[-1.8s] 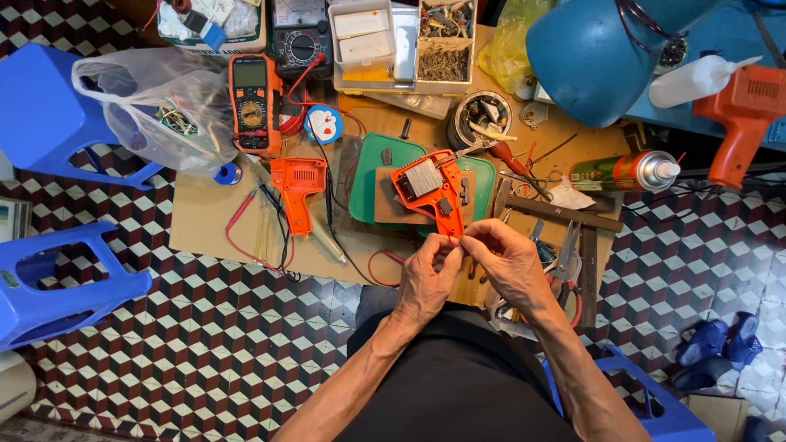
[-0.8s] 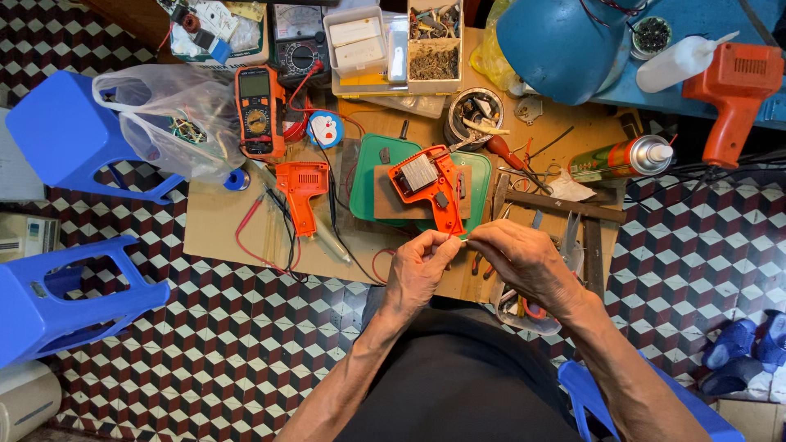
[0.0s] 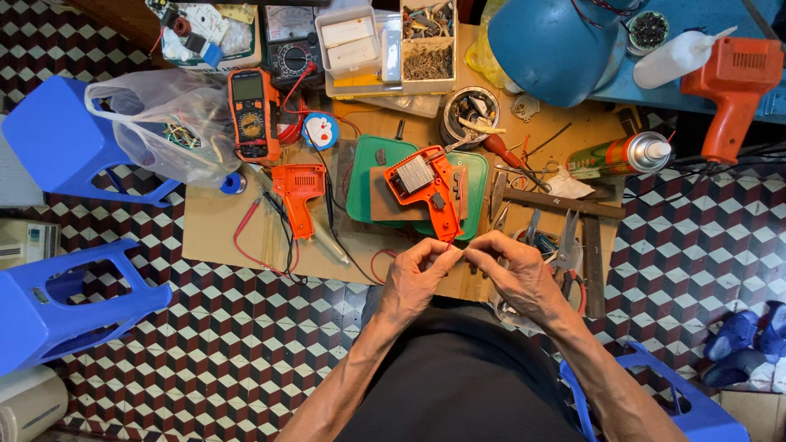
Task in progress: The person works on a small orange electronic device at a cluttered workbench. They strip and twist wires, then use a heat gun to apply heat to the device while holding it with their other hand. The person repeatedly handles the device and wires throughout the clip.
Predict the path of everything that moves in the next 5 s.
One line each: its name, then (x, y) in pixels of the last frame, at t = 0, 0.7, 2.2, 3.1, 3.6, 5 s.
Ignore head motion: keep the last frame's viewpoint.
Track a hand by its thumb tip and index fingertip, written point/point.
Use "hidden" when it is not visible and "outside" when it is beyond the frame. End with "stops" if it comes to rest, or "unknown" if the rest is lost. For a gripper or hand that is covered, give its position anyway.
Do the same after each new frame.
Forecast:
left hand: (455, 254)/(455, 258) (420, 225)/(422, 226) (467, 201)/(464, 197) (477, 201)/(473, 201) stops
right hand: (471, 259)/(467, 255) (458, 205)/(455, 204) (497, 185)/(486, 185) (495, 189)/(487, 188) (492, 189)/(484, 188) (488, 187)/(483, 184)

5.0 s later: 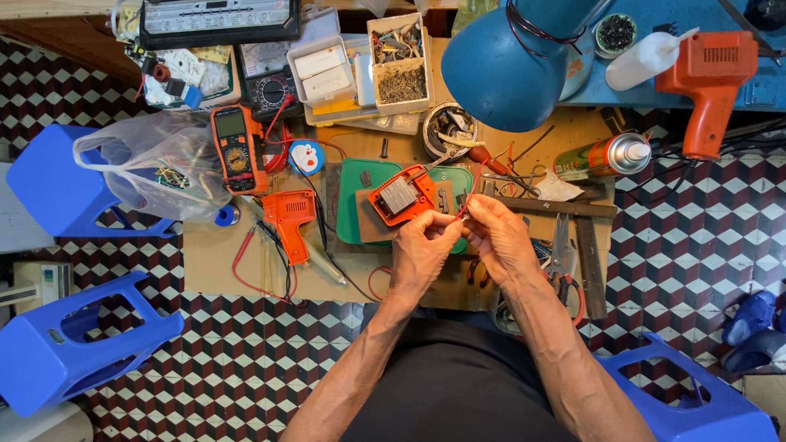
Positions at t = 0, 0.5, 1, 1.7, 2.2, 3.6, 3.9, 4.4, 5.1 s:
open orange soldering gun casing with transformer and wires: (409, 199) (409, 199) (409, 199) (409, 199) (418, 204) (422, 217) (422, 213) (416, 216) (414, 215)
assembled orange soldering gun: (714, 74) (714, 74) (714, 74) (714, 74) (714, 74) (714, 74) (719, 83) outside (655, 181)
left hand: (459, 223)/(457, 223) (454, 222)/(456, 227) (448, 223)/(451, 224) (422, 218)/(433, 218) (419, 206)/(432, 196) (428, 210)/(431, 216) (414, 213)/(420, 212) (401, 211)/(412, 211) (392, 220)/(403, 220)
right hand: (477, 203)/(472, 200) (471, 202)/(466, 195) (466, 203)/(461, 194) (458, 209)/(451, 201) (462, 207)/(455, 200) (687, 151)/(735, 139) (681, 122)/(737, 102) (701, 227)/(713, 218) (597, 172)/(605, 172)

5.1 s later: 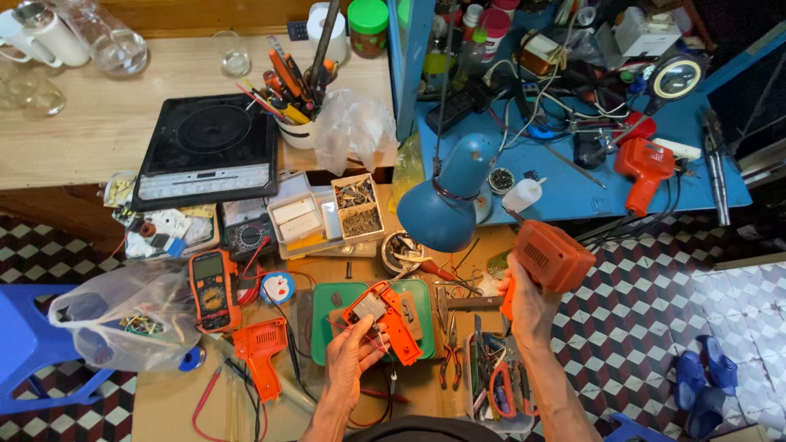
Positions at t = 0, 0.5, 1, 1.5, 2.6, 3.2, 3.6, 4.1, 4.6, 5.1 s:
assembled orange soldering gun: (548, 260) (600, 263) (560, 248) (582, 237) (566, 228) (566, 247) (567, 247) (566, 245) stops
left hand: (365, 320)/(372, 322) (375, 316)/(380, 318) (374, 313)/(378, 318) (373, 312)/(378, 315) (377, 313)/(381, 317) stops
right hand: (514, 261)/(519, 260) (557, 254)/(561, 249) (528, 250)/(525, 252) (547, 235)/(547, 236) (533, 230)/(532, 235) (532, 248)/(530, 251) (530, 249)/(532, 252) (530, 248)/(531, 251) (527, 244)/(528, 247) (530, 239)/(529, 244)

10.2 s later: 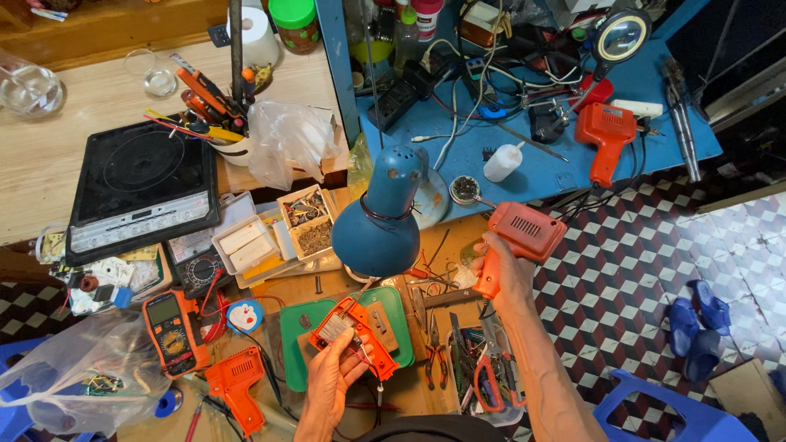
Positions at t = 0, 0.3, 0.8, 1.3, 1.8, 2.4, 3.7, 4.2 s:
assembled orange soldering gun: (522, 236) (534, 245) (538, 351) (495, 414) (524, 343) (512, 239) (517, 237) (515, 305)
left hand: (344, 332)/(354, 330) (348, 329)/(359, 328) (361, 334)/(373, 333) (357, 342)/(371, 339) (363, 344)/(377, 348) (361, 339)/(373, 341) (363, 335)/(373, 339) (364, 329)/(376, 333)
right hand: (488, 236)/(489, 235) (500, 245)/(500, 242) (494, 359)/(489, 348) (458, 418)/(457, 401) (483, 348)/(483, 344) (481, 237)/(483, 242) (486, 234)/(487, 240) (478, 313)/(474, 305)

